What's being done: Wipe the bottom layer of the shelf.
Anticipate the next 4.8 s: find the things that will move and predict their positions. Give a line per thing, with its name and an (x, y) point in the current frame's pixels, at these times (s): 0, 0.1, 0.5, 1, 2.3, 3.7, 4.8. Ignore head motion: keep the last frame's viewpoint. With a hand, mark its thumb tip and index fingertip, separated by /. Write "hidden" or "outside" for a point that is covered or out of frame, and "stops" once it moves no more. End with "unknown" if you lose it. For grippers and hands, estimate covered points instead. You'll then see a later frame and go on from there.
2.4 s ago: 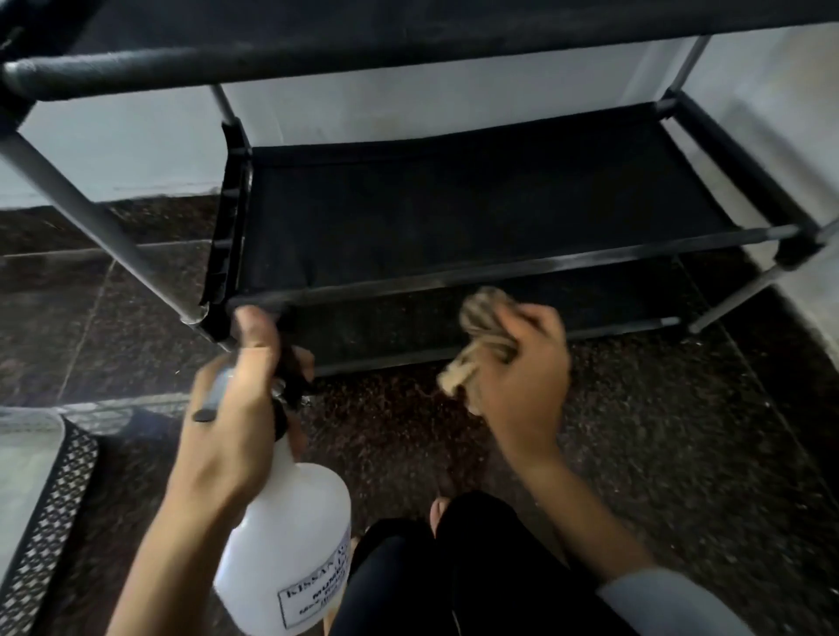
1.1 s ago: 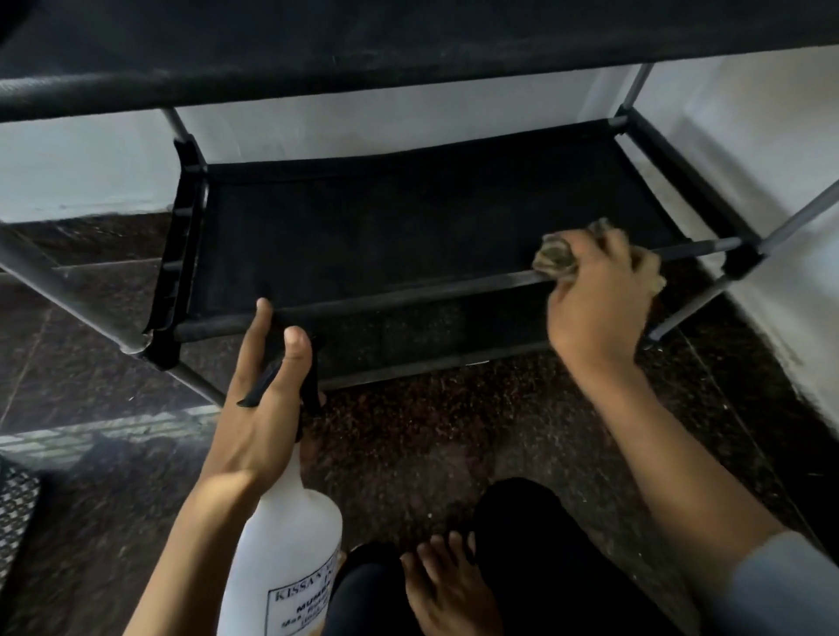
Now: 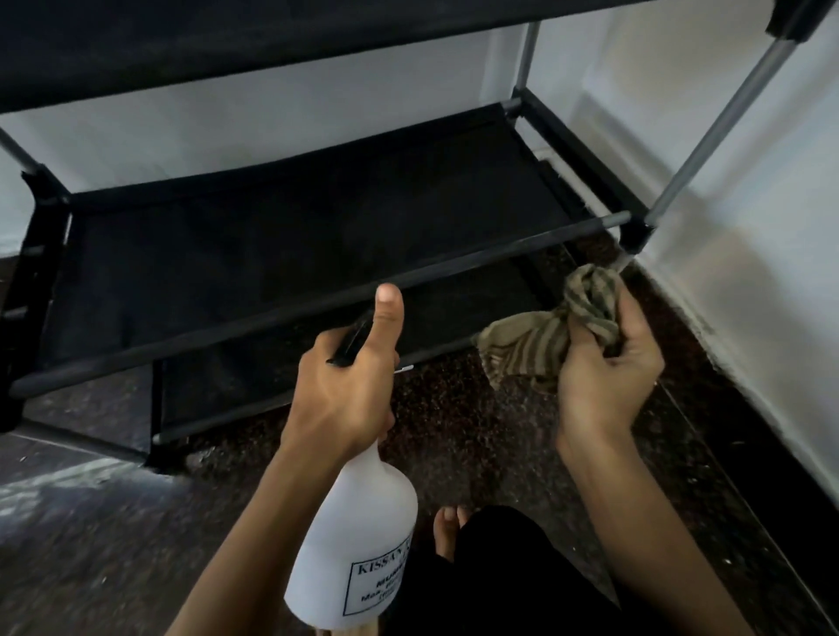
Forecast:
white spray bottle with black trigger: (354, 505) (353, 511) (355, 462) (315, 465) (323, 476) outside (336, 537)
striped olive-brown cloth: (557, 330) (542, 334) (389, 276) (474, 267) (457, 295) (276, 441) (486, 413)
left hand: (390, 289)/(400, 364) (397, 287)/(407, 366) (329, 275)/(391, 312) (288, 274)/(303, 302) (280, 284)/(300, 300) outside/(123, 483) (389, 356)/(388, 401)
right hand: (572, 310)/(605, 272) (554, 315)/(587, 272) (361, 302)/(350, 245) (476, 279)/(471, 224) (494, 291)/(493, 244) (304, 455)/(281, 405) (504, 424)/(507, 378)

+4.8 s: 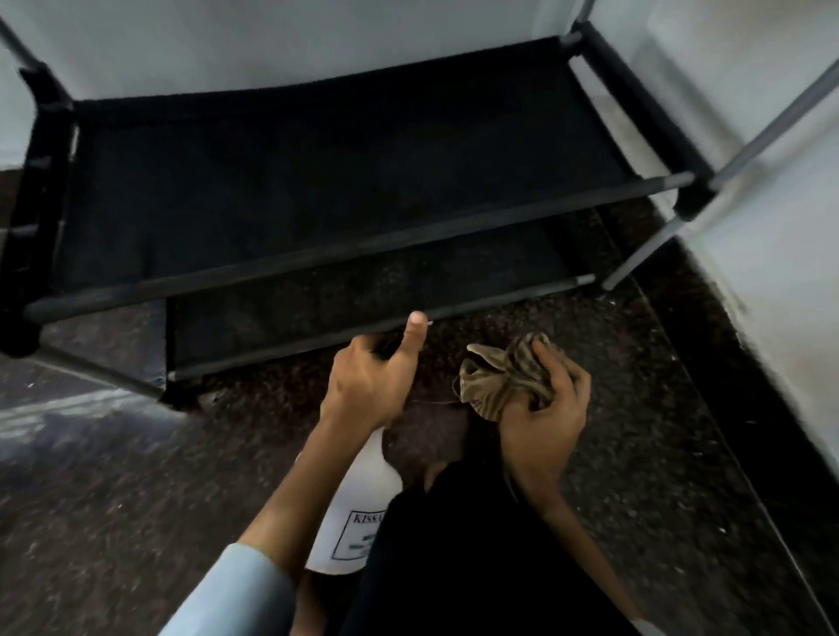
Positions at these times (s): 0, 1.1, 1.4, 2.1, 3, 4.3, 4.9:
white spray bottle with black trigger: (358, 483) (306, 465) (114, 533) (162, 506) (219, 511) (367, 459) (364, 458)
striped olive-brown cloth: (509, 375) (524, 335) (250, 336) (294, 353) (306, 340) (482, 314) (449, 336)
left hand: (420, 309)/(414, 356) (293, 300)/(305, 322) (71, 384)/(89, 389) (129, 338)/(121, 351) (219, 333)/(167, 356) (407, 306)/(296, 307) (394, 306)/(300, 303)
right hand: (525, 387)/(534, 342) (531, 338)/(548, 296) (261, 361)/(235, 313) (273, 362)/(279, 326) (284, 351)/(280, 332) (485, 301)/(490, 303) (458, 316)/(457, 320)

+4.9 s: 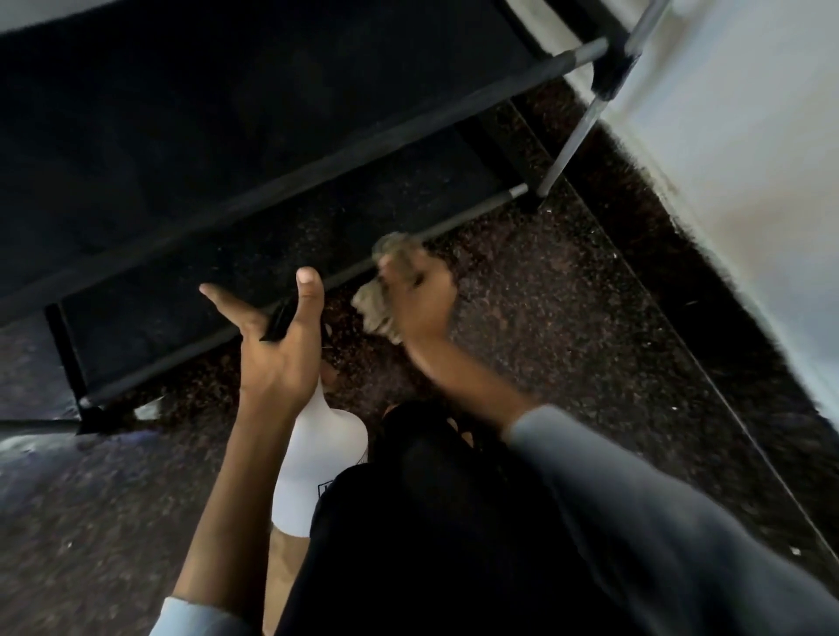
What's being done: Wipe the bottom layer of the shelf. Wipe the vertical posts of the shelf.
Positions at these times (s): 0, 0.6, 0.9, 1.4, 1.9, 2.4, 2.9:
striped olive-brown cloth: (385, 286) (316, 389) hidden hidden hidden hidden hidden
right hand: (389, 262)/(391, 266) (277, 375)/(259, 337) unknown

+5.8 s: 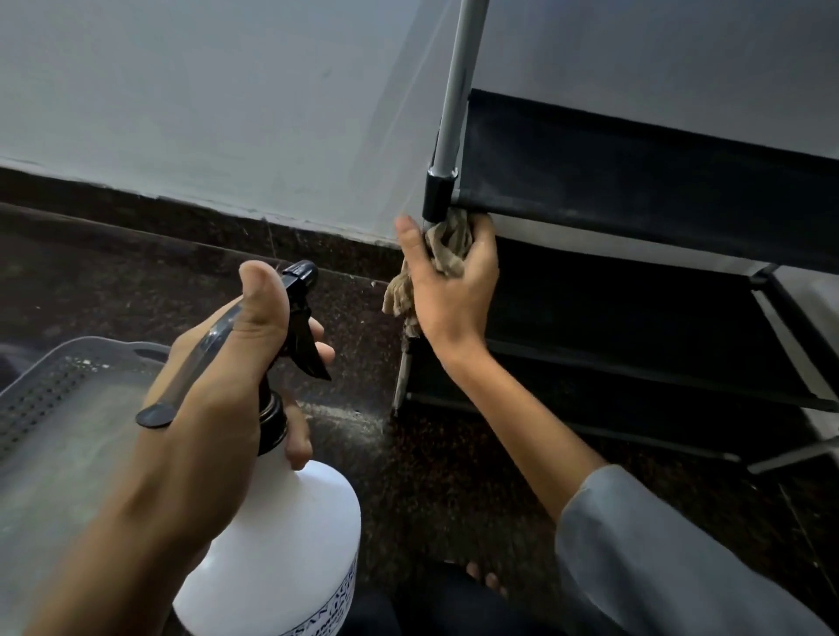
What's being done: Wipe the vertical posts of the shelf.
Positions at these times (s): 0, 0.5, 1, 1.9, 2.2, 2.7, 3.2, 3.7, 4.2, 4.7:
white spray bottle with black trigger: hidden hidden (271, 509) (306, 438) (308, 429) (300, 442) (308, 458) (313, 473) hidden hidden
striped olive-brown cloth: (433, 260) (405, 292) (406, 291) (385, 347) (400, 407) (404, 419) (427, 429) (394, 451) (795, 412) outside
right hand: (411, 220)/(444, 218) (356, 315)/(415, 255) (406, 317)/(405, 296) (399, 365)/(391, 347) (399, 435)/(391, 420) (403, 441)/(393, 430) (419, 436)/(418, 422) (387, 424)/(381, 426) outside/(817, 327) outside

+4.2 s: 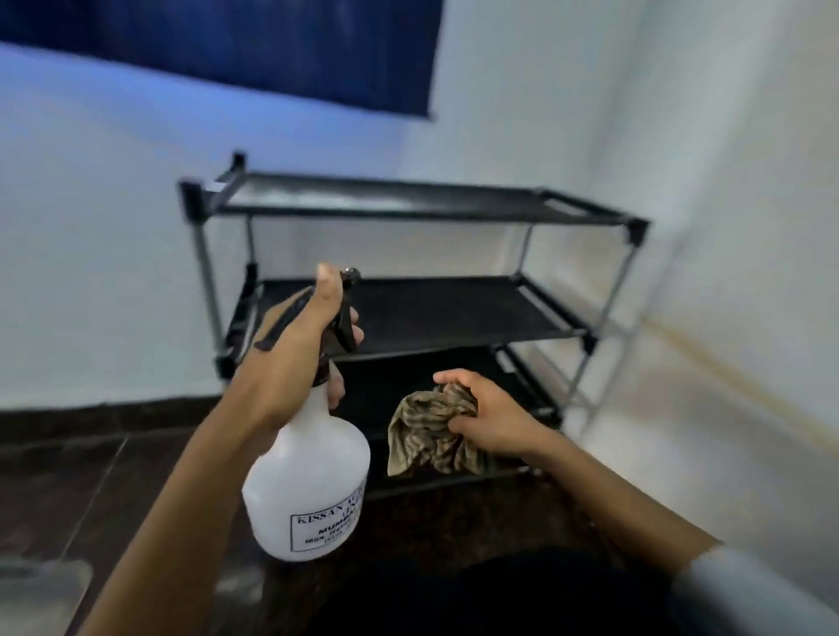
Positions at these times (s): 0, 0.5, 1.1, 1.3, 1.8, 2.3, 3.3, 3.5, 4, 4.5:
white spray bottle with black trigger: (309, 449) (659, 364) (606, 337) (608, 340) (604, 337) (599, 343) (586, 358) (574, 369) (575, 379) (567, 392)
striped olive-brown cloth: (433, 428) (670, 303) (632, 298) (679, 224) (672, 234) (638, 304) (605, 338) (611, 390) (590, 381) (579, 421)
left hand: (331, 252)/(361, 320) (702, 184)/(698, 262) (630, 218)/(629, 271) (634, 219)/(630, 274) (635, 219)/(629, 275) (629, 242)/(630, 294) (609, 268)/(613, 313) (596, 283)/(600, 327) (593, 296)/(600, 341) (587, 310)/(588, 353)
right hand: (451, 423)/(433, 382) (705, 301)/(701, 280) (622, 306)/(621, 295) (647, 235)/(655, 216) (654, 244)/(663, 226) (619, 318)/(638, 290) (590, 342)/(610, 335) (625, 378)/(631, 375) (594, 370)/(594, 377) (582, 410)/(595, 413)

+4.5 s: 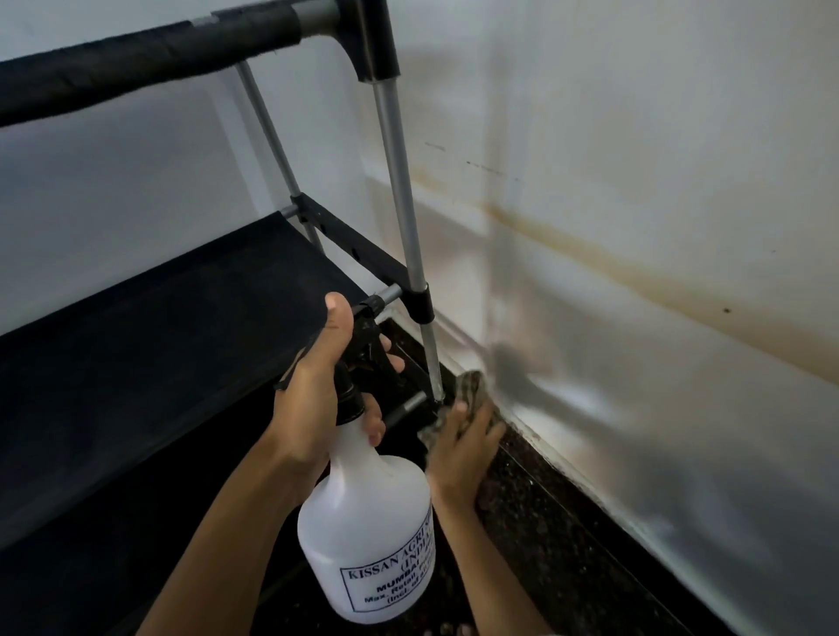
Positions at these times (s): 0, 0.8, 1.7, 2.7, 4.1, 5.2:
white spray bottle with black trigger: (363, 489) (359, 506) (369, 517) (370, 511) (376, 517) (364, 530)
striped olive-brown cloth: (459, 407) (437, 394) (439, 427) (450, 439) (436, 445) (442, 446)
left hand: (339, 290)/(401, 349) (358, 324)/(409, 376) (361, 336)/(413, 389) (347, 335)/(402, 382) (364, 374)/(413, 414) (352, 394)/(405, 436)
right hand: (455, 393)/(480, 377) (436, 370)/(446, 358) (468, 407)/(462, 406) (467, 384)/(453, 407) (429, 440)/(461, 424) (436, 441)/(448, 436)

